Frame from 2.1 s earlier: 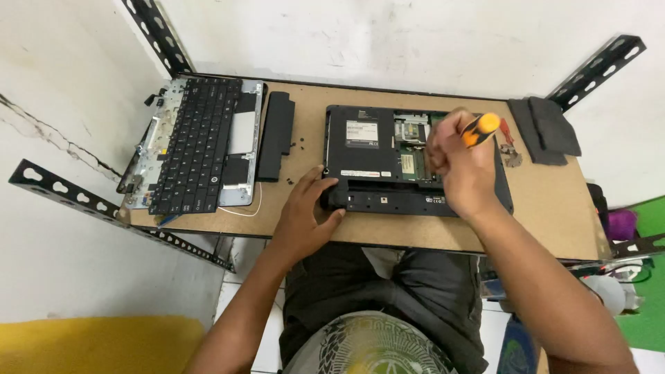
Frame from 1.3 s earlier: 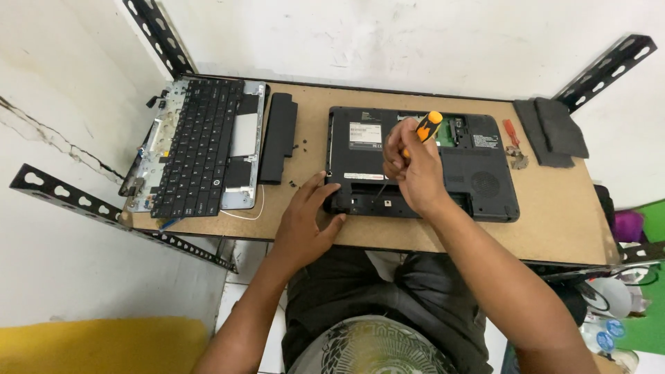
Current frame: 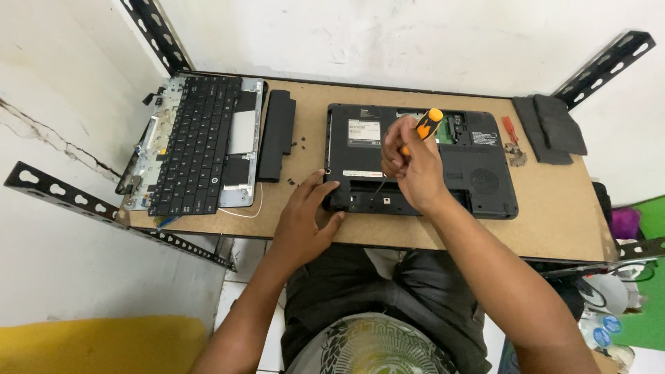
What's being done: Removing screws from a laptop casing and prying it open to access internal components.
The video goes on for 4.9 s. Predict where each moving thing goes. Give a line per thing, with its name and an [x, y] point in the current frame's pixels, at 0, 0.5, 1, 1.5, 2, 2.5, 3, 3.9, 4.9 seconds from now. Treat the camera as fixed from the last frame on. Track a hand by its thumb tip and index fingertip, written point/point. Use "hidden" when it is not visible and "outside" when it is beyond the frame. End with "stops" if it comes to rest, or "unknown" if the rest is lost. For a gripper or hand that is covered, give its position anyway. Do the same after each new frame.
orange and black screwdriver: [415, 140] [411, 141] [411, 141] [405, 144] [380, 157] [391, 149] [396, 148] [398, 147] [414, 149]
left hand: [341, 213]/[339, 182] [341, 213]/[339, 182] [340, 214]/[338, 182] [360, 208]/[361, 195] [379, 192]/[373, 188] [378, 194]/[379, 186] [384, 193]/[374, 187] [382, 192]/[384, 187] [386, 190]/[385, 186]
right hand: [410, 118]/[389, 140] [407, 119]/[387, 141] [407, 118]/[386, 141] [394, 127]/[387, 157] [360, 168]/[381, 144] [378, 164]/[379, 133] [381, 167]/[383, 127] [389, 160]/[386, 124] [396, 163]/[402, 128]

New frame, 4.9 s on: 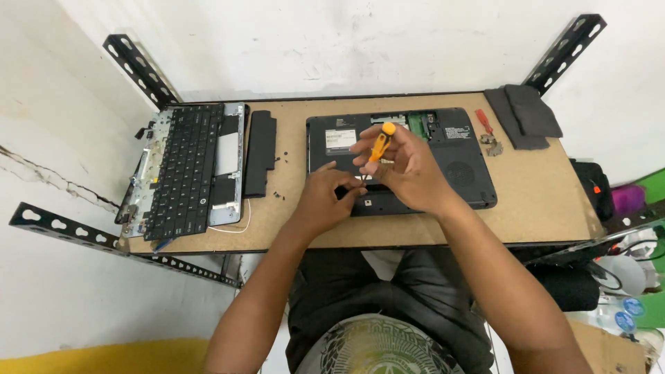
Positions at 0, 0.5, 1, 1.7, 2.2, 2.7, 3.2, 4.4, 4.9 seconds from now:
right hand: [362, 166]/[364, 134] [366, 160]/[365, 124] [370, 153]/[367, 111] [365, 153]/[373, 126] [362, 167]/[365, 128] [365, 162]/[365, 136] [375, 164]/[374, 119] [364, 164]/[368, 147] [362, 166]/[376, 148]

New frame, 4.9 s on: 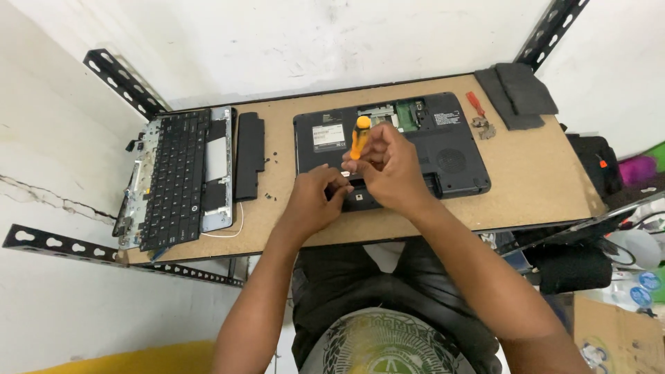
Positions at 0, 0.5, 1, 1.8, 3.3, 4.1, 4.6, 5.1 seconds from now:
orange and black screwdriver: [357, 146] [355, 152] [349, 154] [345, 147] [346, 155] [359, 155] [351, 157] [351, 153]
right hand: [344, 161]/[357, 141] [349, 165]/[332, 139] [340, 169]/[335, 135] [346, 160]/[349, 151] [345, 168]/[341, 149] [351, 167]/[339, 150] [344, 167]/[345, 151] [332, 156]/[335, 137]

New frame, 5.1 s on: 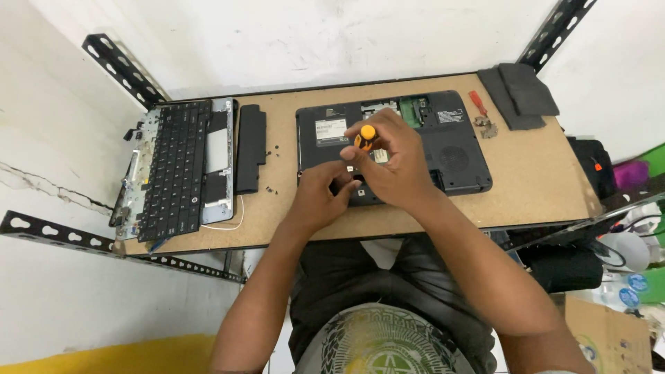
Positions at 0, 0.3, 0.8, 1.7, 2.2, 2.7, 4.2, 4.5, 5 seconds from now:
orange and black screwdriver: [362, 146] [356, 145] [344, 143] [351, 145] [345, 144] [344, 147] [351, 145] [344, 149] [345, 143]
right hand: [343, 149]/[345, 130] [340, 152]/[350, 106] [330, 147]/[326, 117] [332, 137]/[354, 112] [340, 131]/[334, 113] [339, 134]/[321, 113] [327, 147]/[334, 133] [333, 150]/[329, 106] [346, 130]/[341, 103]

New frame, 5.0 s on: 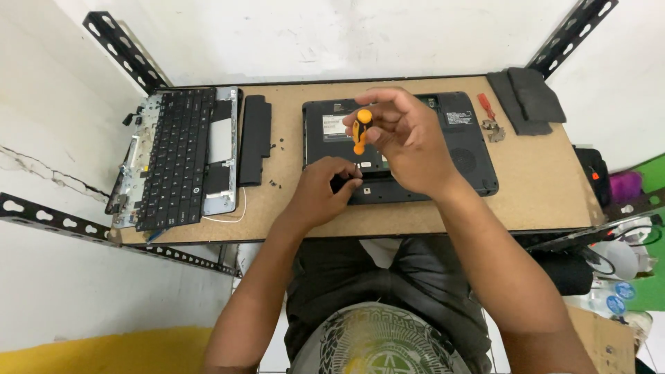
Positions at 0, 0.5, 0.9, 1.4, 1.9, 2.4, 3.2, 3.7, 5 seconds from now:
orange and black screwdriver: [361, 139] [376, 141] [380, 143] [435, 168] [430, 173] [431, 173] [432, 173] [495, 164] hidden
black laptop: [397, 148] [397, 148] [397, 148] [397, 148] [397, 148] [397, 148] [397, 148] [397, 148] [396, 163]
left hand: [359, 182]/[358, 177] [361, 181]/[362, 173] [360, 183]/[363, 176] [338, 177]/[341, 173] [339, 178]/[342, 174] [338, 179]/[342, 176] [339, 180]/[343, 176] [336, 187]/[325, 154] [324, 199]/[315, 196]
right hand: [362, 127]/[358, 98] [361, 131]/[364, 112] [366, 137]/[373, 116] [461, 151]/[472, 153] [454, 157]/[465, 159] [456, 156]/[466, 159] [457, 155]/[468, 158] [463, 156]/[468, 141] [421, 123]/[432, 108]

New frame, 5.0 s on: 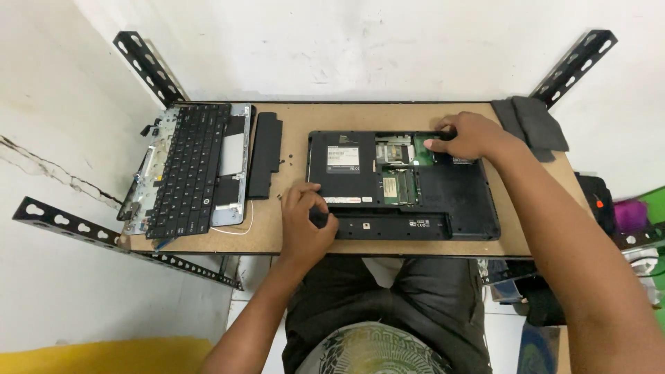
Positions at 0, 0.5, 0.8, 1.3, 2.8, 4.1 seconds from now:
orange and black screwdriver: hidden [462, 127] [456, 113] [465, 89] [520, 190] [455, 258]
black laptop: [401, 185] [402, 187] [400, 184] [405, 167] [413, 161] [420, 186]
left hand: [329, 216]/[320, 214] [332, 216]/[331, 207] [388, 243]/[377, 231] [394, 229]/[382, 212] [323, 150]/[308, 120] [384, 126]/[378, 118]
right hand: [426, 147]/[437, 133] [405, 150]/[415, 135] [409, 145]/[424, 125] [421, 128]/[423, 110] [450, 186]/[446, 158] [448, 255]/[437, 228]

